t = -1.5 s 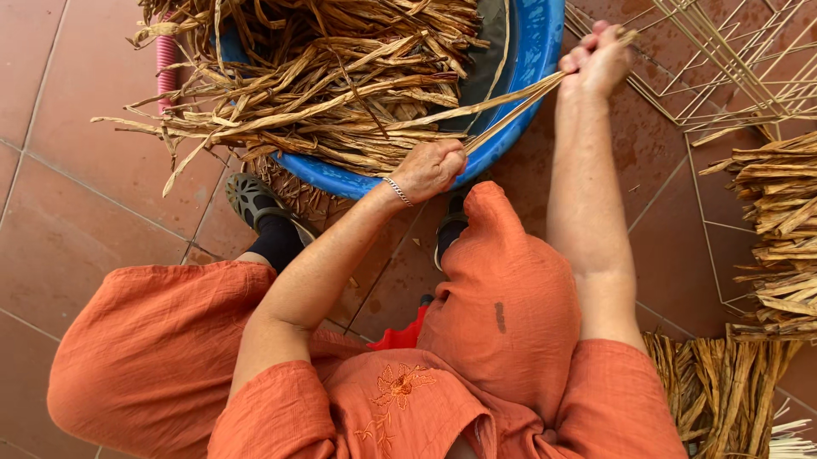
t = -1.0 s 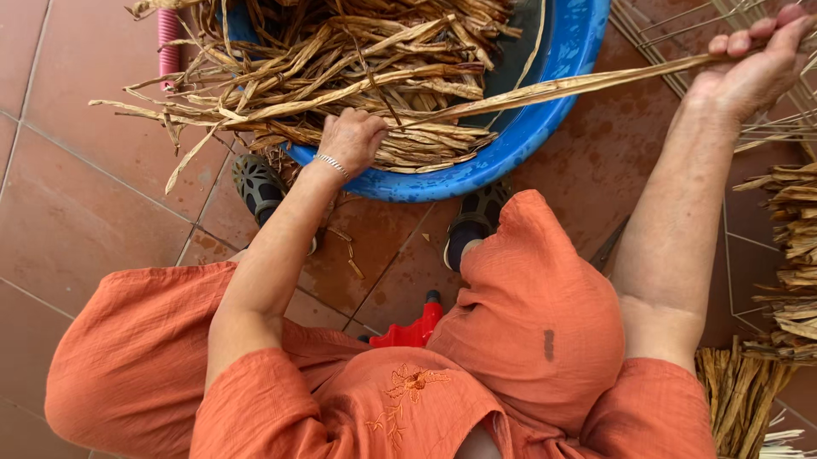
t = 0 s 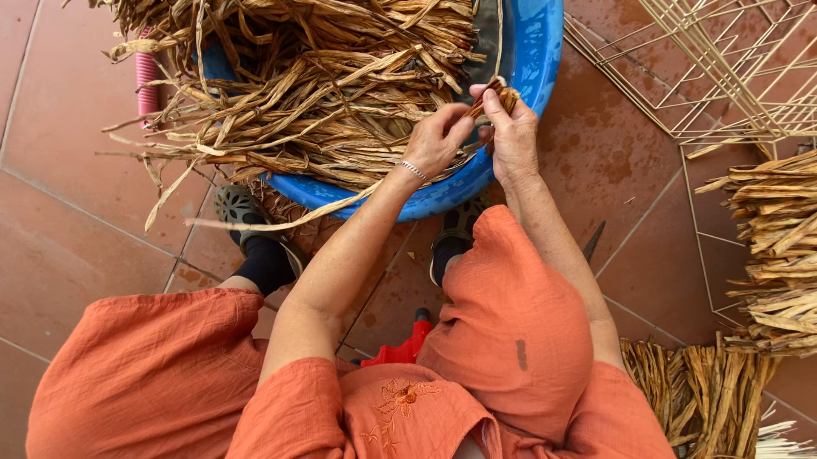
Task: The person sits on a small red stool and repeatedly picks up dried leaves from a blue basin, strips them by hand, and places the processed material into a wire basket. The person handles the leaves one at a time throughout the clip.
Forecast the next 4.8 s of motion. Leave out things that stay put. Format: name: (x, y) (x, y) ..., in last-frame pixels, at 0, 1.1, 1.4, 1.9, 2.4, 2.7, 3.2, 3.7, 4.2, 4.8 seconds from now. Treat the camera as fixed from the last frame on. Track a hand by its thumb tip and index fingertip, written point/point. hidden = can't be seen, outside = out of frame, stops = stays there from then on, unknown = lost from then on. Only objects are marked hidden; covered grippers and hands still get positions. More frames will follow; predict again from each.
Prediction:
small bunch of long dried leaves: (483, 107) (507, 121) (529, 111) (545, 105) (465, 115) (486, 105) (486, 102) (498, 97) (518, 110) (511, 105)
left hand: (470, 118)/(469, 113) (463, 172)/(460, 176) (440, 187)/(436, 191) (395, 168)/(389, 171) (381, 152)/(382, 150) (415, 140)/(417, 125) (471, 105)/(474, 109) (505, 108)/(497, 110) (505, 132)/(498, 132) (459, 158)/(450, 158)
right hand: (489, 91)/(477, 89) (612, 36)/(595, 42) (684, 27)/(667, 24) (762, 26)/(734, 23) (491, 77)/(487, 75) (468, 97)/(469, 96) (482, 93)/(465, 85) (531, 66)/(513, 76) (597, 41)/(581, 47) (657, 40)/(639, 40)

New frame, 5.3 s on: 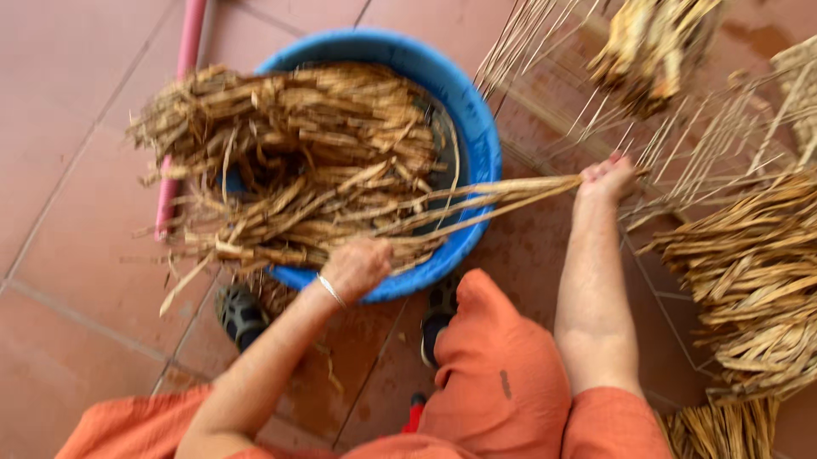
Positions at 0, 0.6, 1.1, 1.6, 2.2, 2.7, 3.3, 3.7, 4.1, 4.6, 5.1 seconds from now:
small bunch of long dried leaves: (492, 198) (418, 204) (415, 225) (443, 206) (455, 212) (454, 203) (472, 206) (457, 215) (422, 217) (430, 208) (450, 210)
left hand: (384, 262)/(381, 257) (394, 255)/(388, 227) (380, 250)/(375, 251) (385, 179)/(382, 175) (387, 183)/(385, 181) (449, 201)/(453, 197) (412, 251)/(409, 254) (348, 237)/(354, 224) (385, 198)/(385, 187) (379, 205)/(379, 198) (449, 197)/(447, 197)
right hand: (628, 152)/(620, 153) (433, 193)/(425, 193) (421, 222)/(411, 218) (436, 194)/(432, 194) (446, 191)/(438, 192) (458, 188)/(446, 191) (579, 143)/(565, 146) (530, 138)/(517, 146) (427, 213)/(418, 204) (423, 196)/(419, 192) (460, 180)/(450, 182)

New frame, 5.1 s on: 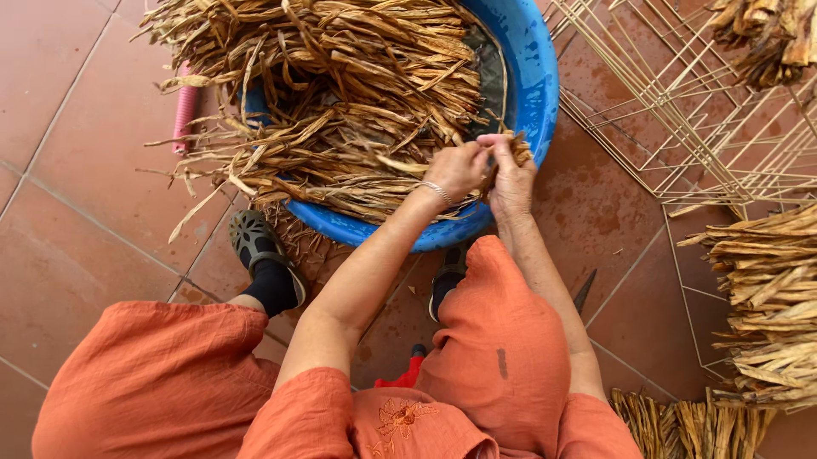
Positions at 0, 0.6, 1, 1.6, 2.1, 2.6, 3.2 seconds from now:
small bunch of long dried leaves: (485, 168) (512, 170) (510, 167) (482, 178) (435, 185) (483, 143) (504, 162)
left hand: (486, 153)/(483, 153) (484, 184)/(477, 186) (439, 197)/(435, 200) (380, 193)/(384, 182) (409, 146)/(407, 142) (453, 151)/(458, 153) (494, 161)/(488, 161)
right hand: (503, 135)/(491, 137) (608, 111)/(590, 114) (639, 108)/(621, 109) (580, 88)/(560, 104) (435, 181)/(429, 161) (476, 128)/(473, 125) (520, 133)/(510, 133)

